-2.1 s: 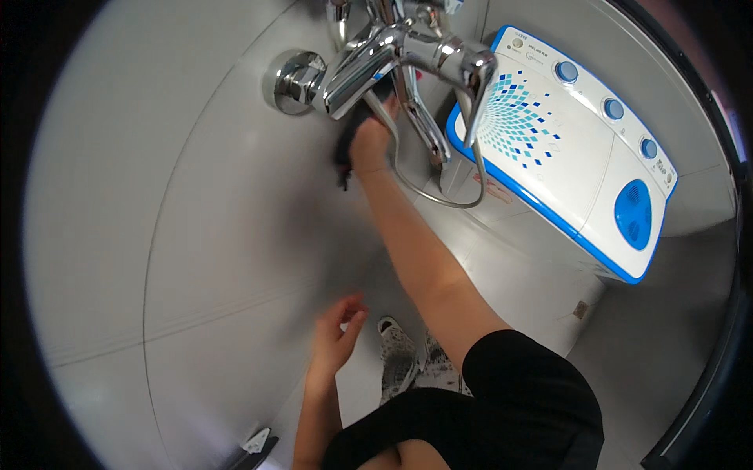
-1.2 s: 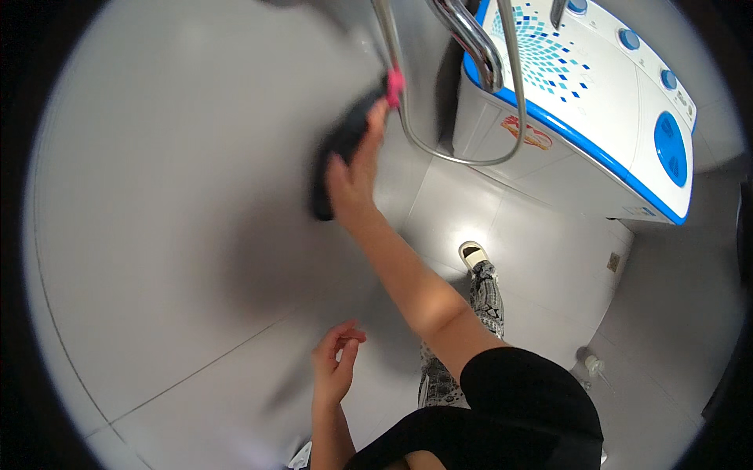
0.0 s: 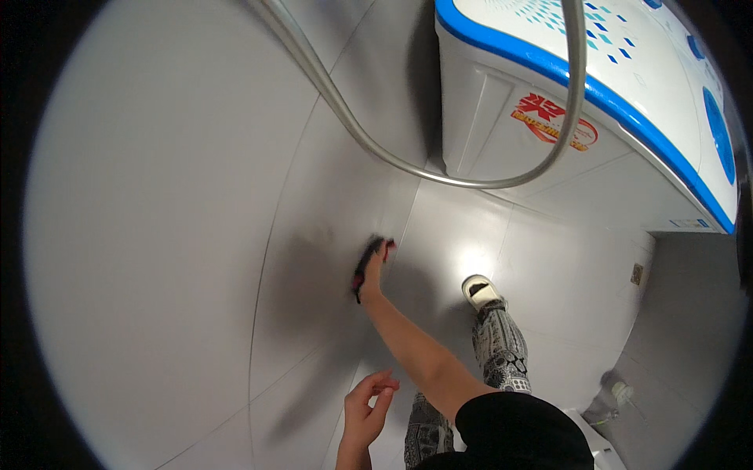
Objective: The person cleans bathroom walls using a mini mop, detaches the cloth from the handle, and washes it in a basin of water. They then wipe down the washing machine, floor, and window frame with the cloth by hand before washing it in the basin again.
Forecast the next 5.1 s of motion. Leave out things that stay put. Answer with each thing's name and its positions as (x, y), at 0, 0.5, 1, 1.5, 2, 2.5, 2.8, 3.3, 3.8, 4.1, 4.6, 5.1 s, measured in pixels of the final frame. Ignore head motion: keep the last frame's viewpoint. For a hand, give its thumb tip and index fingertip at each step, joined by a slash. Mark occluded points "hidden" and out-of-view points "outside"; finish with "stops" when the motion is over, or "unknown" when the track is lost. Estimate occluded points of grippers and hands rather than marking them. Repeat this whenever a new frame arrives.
grey and pink cleaning cloth: (368, 263) (378, 149) (394, 244) (161, 327) (376, 290) (292, 241) (331, 272) (109, 364) (351, 315) (393, 299) (356, 345) (377, 320)
left hand: (384, 390)/(385, 375) (390, 374)/(391, 361) (377, 372)/(375, 359) (380, 380)/(380, 370) (382, 370)/(383, 359) (326, 386)/(333, 380) (307, 430)/(322, 426) outside (342, 467)/(359, 461) (363, 437)/(376, 431) (348, 442)/(361, 439) (347, 440)/(358, 440)
right hand: (370, 250)/(378, 240) (376, 148)/(389, 116) (393, 231)/(396, 228) (210, 416)/(171, 375) (382, 275)/(387, 269) (260, 313)/(274, 233) (313, 290)/(344, 241) (121, 433)/(110, 295) (349, 323)/(363, 285) (402, 284)/(396, 274) (341, 382)/(338, 358) (369, 325)/(383, 306)

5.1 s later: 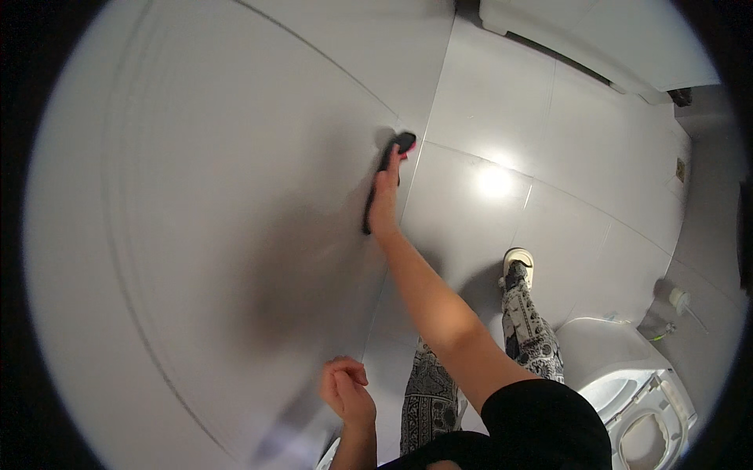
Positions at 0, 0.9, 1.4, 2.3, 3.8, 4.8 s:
grey and pink cleaning cloth: (385, 173) (526, 362) hidden hidden hidden hidden
left hand: (337, 368)/(356, 368) outside unknown
right hand: (373, 179)/(392, 152) (572, 322)/(516, 324) unknown

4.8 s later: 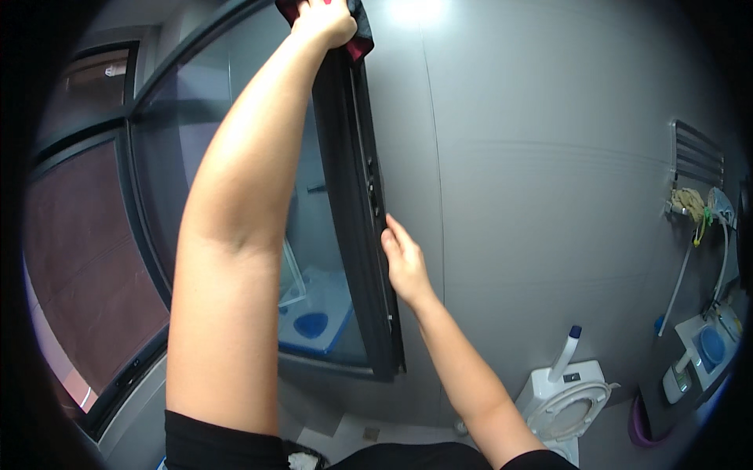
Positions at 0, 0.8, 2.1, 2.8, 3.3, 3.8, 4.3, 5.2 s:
grey and pink cleaning cloth: (344, 26) (380, 373) (202, 469) hidden hidden hidden hidden hidden
dark-framed glass window sash: (288, 176) (288, 276) (145, 369) (70, 372) (72, 374) (56, 360) (65, 340) (77, 363)
left hand: (338, 20)/outside (410, 385)/(379, 370) (166, 465)/(190, 451) unknown
right hand: (386, 232)/(389, 219) (409, 284)/(402, 284) outside unknown

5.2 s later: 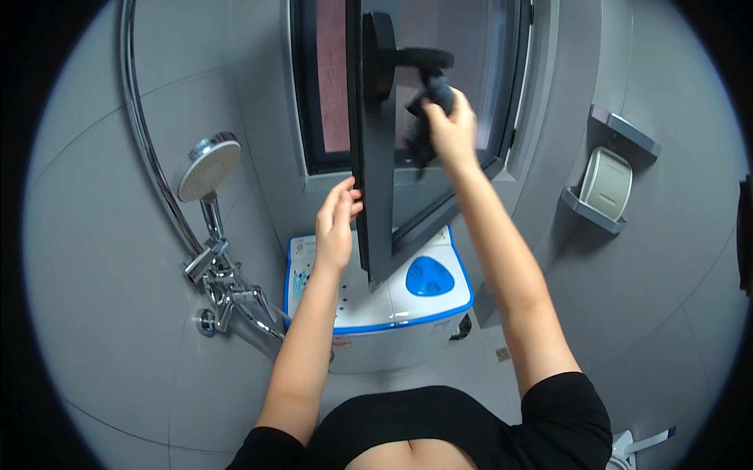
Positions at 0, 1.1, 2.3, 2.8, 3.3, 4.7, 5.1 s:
grey and pink cleaning cloth: (426, 120) (386, 280) (485, 176) (489, 174) (459, 210) hidden hidden
dark-framed glass window sash: (438, 112) (435, 150) (470, 107) (449, 115) (517, 113) hidden hidden
left hand: (346, 190)/(355, 178) (324, 204)/(360, 194) (372, 199)/(348, 190) (366, 200)/(345, 194) (399, 205)/(382, 183) unknown
right hand: (428, 101)/(440, 88) (384, 278)/(406, 263) (482, 171)/(496, 174) (494, 165)/(503, 165) (453, 202)/(459, 200) unknown

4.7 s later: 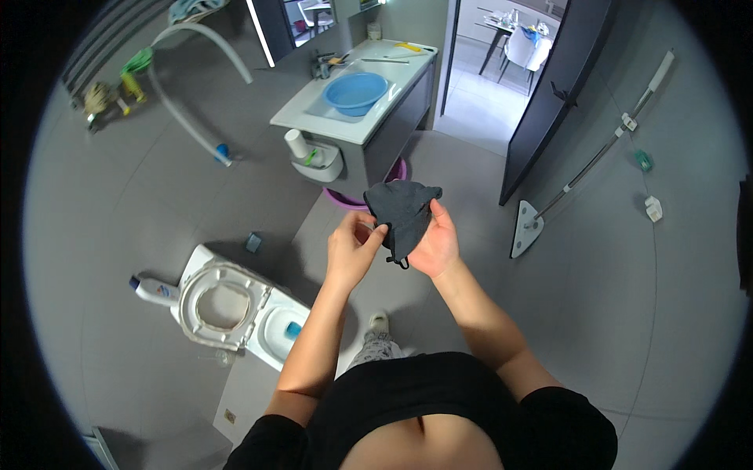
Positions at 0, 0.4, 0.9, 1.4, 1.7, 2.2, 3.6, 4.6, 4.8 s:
grey and pink cleaning cloth: (400, 215) (423, 115) (406, 68) (362, 63) (350, 71) (350, 103) (350, 78) hidden hidden
left hand: (381, 229)/(368, 216) (409, 123)/(403, 124) (385, 58)/(384, 58) (347, 58)/(349, 55) (338, 73)/(339, 73) (363, 99)/(358, 103) (352, 72)/(346, 72) (359, 64)/(359, 73) (350, 64)/(351, 70)
right hand: (432, 197)/(398, 187) (446, 102)/(422, 95) (421, 66)/(409, 65) (370, 59)/(364, 58) (361, 66)/(359, 65) (362, 117)/(351, 110) (362, 85)/(349, 90) (358, 98)/(352, 103) (357, 90)/(349, 92)

